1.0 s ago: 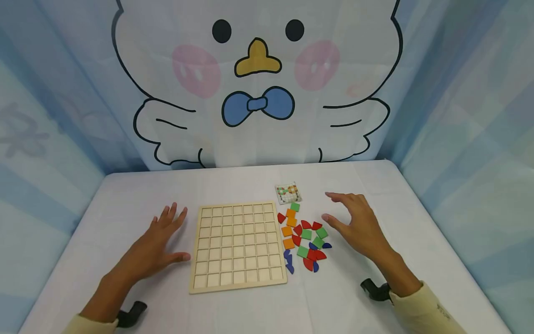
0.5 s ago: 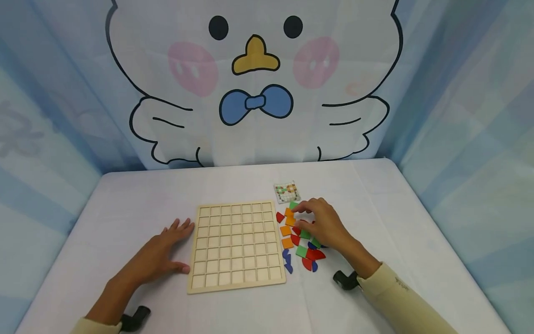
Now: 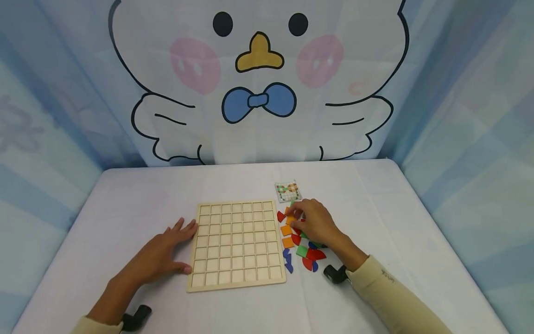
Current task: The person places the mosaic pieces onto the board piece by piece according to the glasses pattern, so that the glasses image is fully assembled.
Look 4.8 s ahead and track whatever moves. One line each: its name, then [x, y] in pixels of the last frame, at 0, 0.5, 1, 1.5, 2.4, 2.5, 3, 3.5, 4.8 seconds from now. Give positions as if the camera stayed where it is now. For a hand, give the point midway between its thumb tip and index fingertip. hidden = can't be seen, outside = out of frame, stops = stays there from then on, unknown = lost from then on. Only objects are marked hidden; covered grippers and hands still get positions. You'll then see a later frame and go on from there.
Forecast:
orange square tile: [290, 221] [292, 222] [282, 221] [269, 215] [269, 225] stops
red quarter-circle tile: [280, 216] [280, 216] hidden hidden hidden hidden [280, 217] [282, 221] [268, 215]
right hand: [289, 220] [291, 222] [281, 215] [271, 210] [271, 221] [273, 219] [280, 215] [284, 220] [270, 213]

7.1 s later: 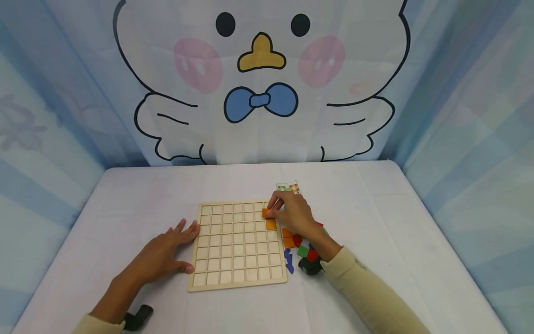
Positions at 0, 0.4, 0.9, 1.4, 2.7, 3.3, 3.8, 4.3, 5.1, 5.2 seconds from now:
red quarter-circle tile: hidden hidden [307, 223] hidden [296, 220] [270, 215] [254, 213] [249, 215] stops
right hand: [269, 210] [262, 212] [261, 214] [281, 210] [297, 218] [273, 213] [256, 213] stops

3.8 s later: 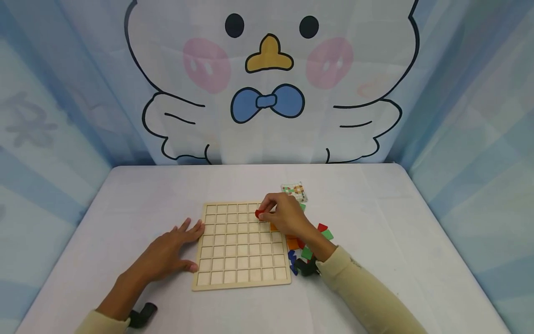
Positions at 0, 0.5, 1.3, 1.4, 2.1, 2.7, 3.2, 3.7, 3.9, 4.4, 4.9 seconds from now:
orange square tile: [291, 235] [291, 235] [291, 235] [291, 235] [291, 235] [291, 234] [284, 228] [264, 225] [258, 226] stops
right hand: [260, 214] [256, 211] [256, 214] [256, 214] [280, 217] [294, 232] [289, 225] [268, 223] [262, 223] [258, 224] [269, 220]

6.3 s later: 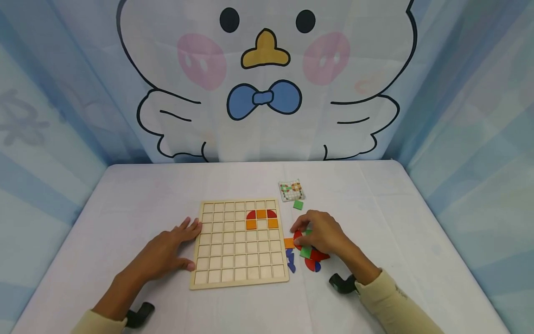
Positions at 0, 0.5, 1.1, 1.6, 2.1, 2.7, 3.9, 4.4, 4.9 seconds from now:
red quarter-circle tile: [298, 235] [299, 237] [302, 238] [301, 237] [282, 229] [252, 234] stops
right hand: [294, 236] [297, 234] [300, 234] [301, 236] [284, 229] [257, 231] [279, 224] [291, 238] [292, 240]

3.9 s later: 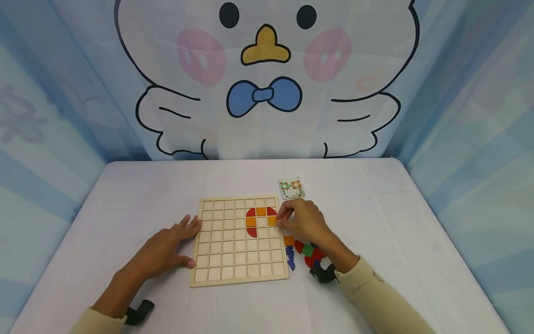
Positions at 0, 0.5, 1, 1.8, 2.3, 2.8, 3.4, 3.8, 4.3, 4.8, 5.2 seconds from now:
orange square tile: [289, 240] [288, 241] [288, 241] [272, 231] [262, 231] stops
red quarter-circle tile: [320, 223] [320, 223] [320, 223] [320, 223] [320, 223] [320, 223] [319, 224] [318, 225] [316, 223] [306, 223] [294, 224]
right hand: [279, 222] [291, 237] [291, 238] [275, 229] [265, 228] [266, 228] [296, 216] [317, 215] [317, 221] [307, 221] [295, 221]

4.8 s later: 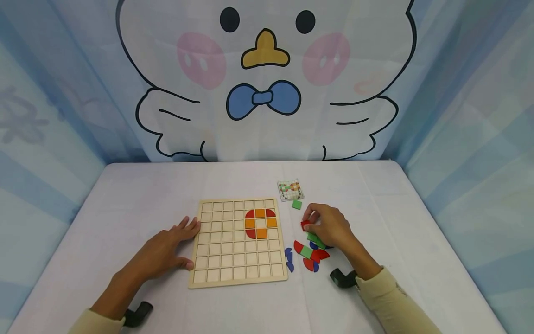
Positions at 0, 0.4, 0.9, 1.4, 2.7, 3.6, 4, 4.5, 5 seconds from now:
red quarter-circle tile: [305, 225] [292, 225] [274, 231] stops
blue semicircle tile: [288, 251] [288, 251] [288, 251] [288, 251] [287, 251] [288, 246] [282, 241] [274, 247] hidden
right hand: [305, 223] [294, 222] [277, 228] [274, 228] [288, 248] [288, 247] [281, 241] [273, 241] [270, 243]

